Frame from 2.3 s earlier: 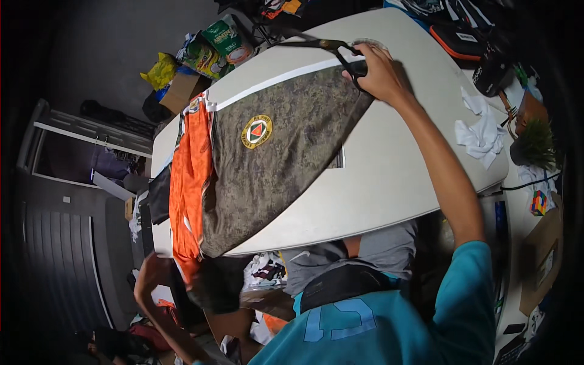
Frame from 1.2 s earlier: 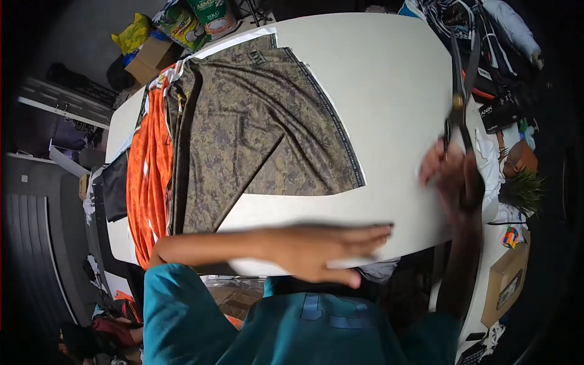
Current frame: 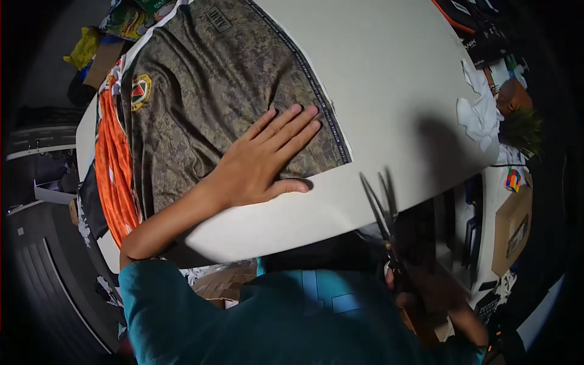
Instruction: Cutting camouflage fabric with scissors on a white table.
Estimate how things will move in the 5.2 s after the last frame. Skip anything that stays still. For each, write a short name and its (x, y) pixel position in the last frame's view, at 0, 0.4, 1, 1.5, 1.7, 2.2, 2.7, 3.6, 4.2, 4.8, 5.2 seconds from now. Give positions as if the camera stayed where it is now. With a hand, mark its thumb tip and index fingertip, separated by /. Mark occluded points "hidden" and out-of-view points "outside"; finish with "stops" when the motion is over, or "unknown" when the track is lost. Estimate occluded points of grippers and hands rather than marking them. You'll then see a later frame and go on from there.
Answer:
large black tailor's scissors: (389, 246) (384, 239) (402, 218) (388, 262) (379, 252) (374, 235) (377, 234) (379, 232) (381, 232) (388, 224) (381, 236)
camouflage and orange printed fabric: (210, 109) (210, 101) (195, 99) (221, 107) (223, 106) (222, 117) (223, 117) (223, 117) (222, 115) (211, 122) (222, 142)
left hand: (313, 187)/(323, 126) (342, 144)/(355, 105) (333, 151)/(341, 115) (345, 174)/(344, 152) (349, 168)/(347, 156) (346, 155)/(357, 143) (351, 166)/(365, 147) (352, 170)/(366, 152) (351, 169)/(367, 151) (348, 181)/(344, 157) (351, 173)/(344, 162)
right hand: (399, 289)/(388, 283) (369, 296)/(380, 283) (400, 281)/(389, 276) (385, 310)/(382, 298) (369, 311)/(373, 295) (351, 295)/(371, 282) (350, 291)/(374, 281) (351, 290)/(377, 276) (356, 290)/(378, 280) (384, 285)/(376, 272) (377, 299)/(371, 282)

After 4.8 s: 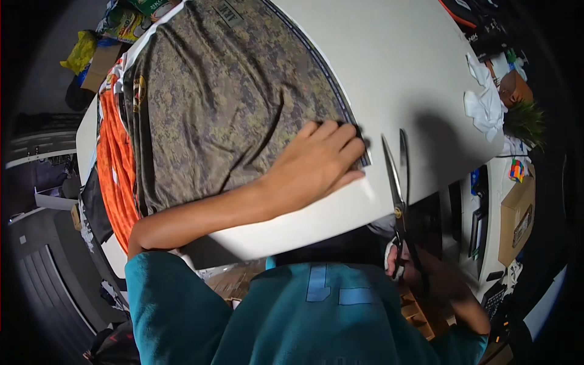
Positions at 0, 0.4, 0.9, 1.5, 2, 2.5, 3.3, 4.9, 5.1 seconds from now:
large black tailor's scissors: (400, 213) (393, 226) (389, 227) (392, 223) (387, 195) (386, 182) (387, 2) (424, 5) (426, 3)
camouflage and orange printed fabric: (219, 114) (229, 131) (230, 139) (229, 145) (236, 136) (228, 139) (220, 131) (197, 99) (223, 108)
left hand: (360, 170)/(355, 147) (363, 163)/(355, 152) (362, 164)/(358, 155) (364, 162)/(360, 155) (366, 175)/(364, 171) (370, 184)/(368, 174) (374, 256)/(376, 252) outside outside
right hand: (400, 274)/(390, 262) (392, 289)/(385, 272) (388, 288)/(393, 277) (379, 290)/(393, 273) (390, 265)/(385, 252) (377, 230)/(385, 227) (401, 14)/(391, 43) (431, 13)/(411, 22) (443, 37)/(406, 35)

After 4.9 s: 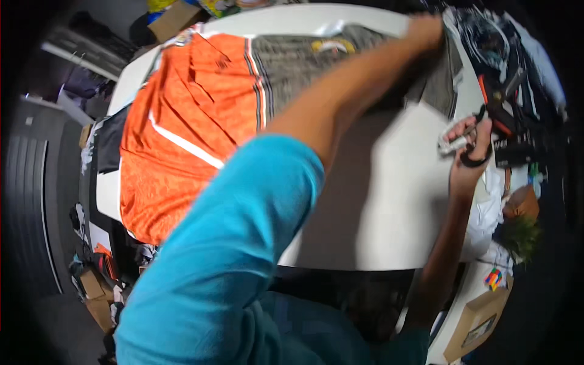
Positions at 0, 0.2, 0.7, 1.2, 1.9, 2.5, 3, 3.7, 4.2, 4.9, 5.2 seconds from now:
large black tailor's scissors: (484, 111) (486, 113) (448, 86) (486, 120) (450, 95) (447, 97) (392, 11) (522, 243) (522, 228) (387, 273) (426, 258)
camouflage and orange printed fabric: (246, 91) (266, 113) (240, 116) (254, 97) (222, 130) (227, 186) (252, 80) (267, 113) (290, 143) (276, 112) (255, 162)
left hand: (425, 9)/(423, 7) (397, 6)/(393, 7) (194, 100)/(191, 91) (191, 95)/(183, 98) (205, 94)/(200, 75) (227, 167)/(235, 162) unknown
right hand: (486, 122)/(465, 121) (485, 151)/(454, 133) (451, 138)/(413, 132) (491, 142)/(451, 138) (463, 124)/(427, 130) (431, 146)/(407, 142) (351, 71)/(368, 61) (476, 265)/(499, 226) (494, 275)/(466, 250) (389, 332)/(363, 308) (418, 322)/(389, 296)

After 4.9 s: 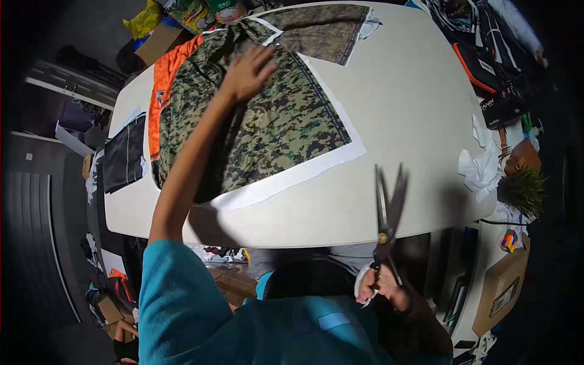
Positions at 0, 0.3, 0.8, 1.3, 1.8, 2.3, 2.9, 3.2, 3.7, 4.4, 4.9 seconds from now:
large black tailor's scissors: (383, 241) (420, 220) (365, 209) (363, 128) (384, 88) (468, 135) (455, 142) (457, 163) (386, 277) (381, 277) (384, 256)
camouflage and orange printed fabric: (260, 114) (240, 149) (262, 153) (246, 158) (263, 194) (275, 189) (250, 159) (280, 150) (243, 155) (264, 134) (266, 131)
left hand: (276, 71)/(272, 51) (313, 232)/(332, 200) (252, 29)/(247, 15) (162, 93)/(150, 89) (135, 204)/(125, 187) (280, 76)/(273, 76) (271, 32)/(275, 28) (267, 71)/(269, 62) (356, 193)/(370, 162) (364, 173)/(362, 171) (357, 167)/(363, 158)
right hand: (395, 300)/(367, 282) (426, 288)/(392, 267) (359, 281)/(335, 254) (345, 169)/(330, 182) (380, 117)/(363, 138) (481, 185)/(435, 180) (482, 197)/(428, 187) (480, 219)/(419, 211) (392, 334)/(377, 320) (385, 331)/(381, 317) (372, 315)/(377, 303)

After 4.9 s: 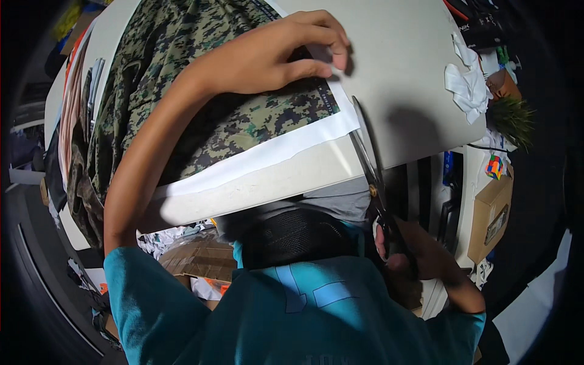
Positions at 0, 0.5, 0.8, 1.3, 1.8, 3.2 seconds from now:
camouflage and orange printed fabric: (182, 55) (187, 69) (189, 69) (189, 67) (189, 69) (184, 72)
left hand: (324, 83)/(329, 70) (318, 128)/(331, 98) (316, 127)/(330, 97) (316, 127)/(331, 96) (316, 127)/(332, 95) (319, 126)/(335, 91)
right hand: (381, 272)/(378, 250) (355, 274)/(371, 248) (354, 272)/(373, 248) (356, 272)/(377, 250) (359, 270)/(380, 253) (374, 288)/(379, 262)

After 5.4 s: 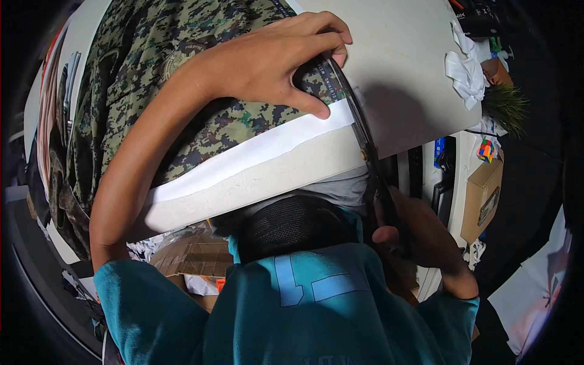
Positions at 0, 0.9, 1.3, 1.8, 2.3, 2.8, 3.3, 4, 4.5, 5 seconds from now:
large black tailor's scissors: (370, 155) (370, 158) (371, 159) (427, 205) (407, 184) (407, 205) (393, 206) (377, 167) (372, 159) (370, 154)
camouflage and orange printed fabric: hidden hidden (171, 51) (165, 39) (191, 98) (170, 96) (178, 104) (196, 101) (196, 99) (200, 102)
right hand: (368, 238)/(379, 217) (364, 248)/(384, 221) (366, 246)/(386, 220) (443, 288)/(404, 253) (434, 275)/(405, 240) (431, 260)/(405, 253) (425, 257)/(402, 257) (388, 245)/(384, 234) (385, 238)/(382, 225) (383, 233)/(384, 225)

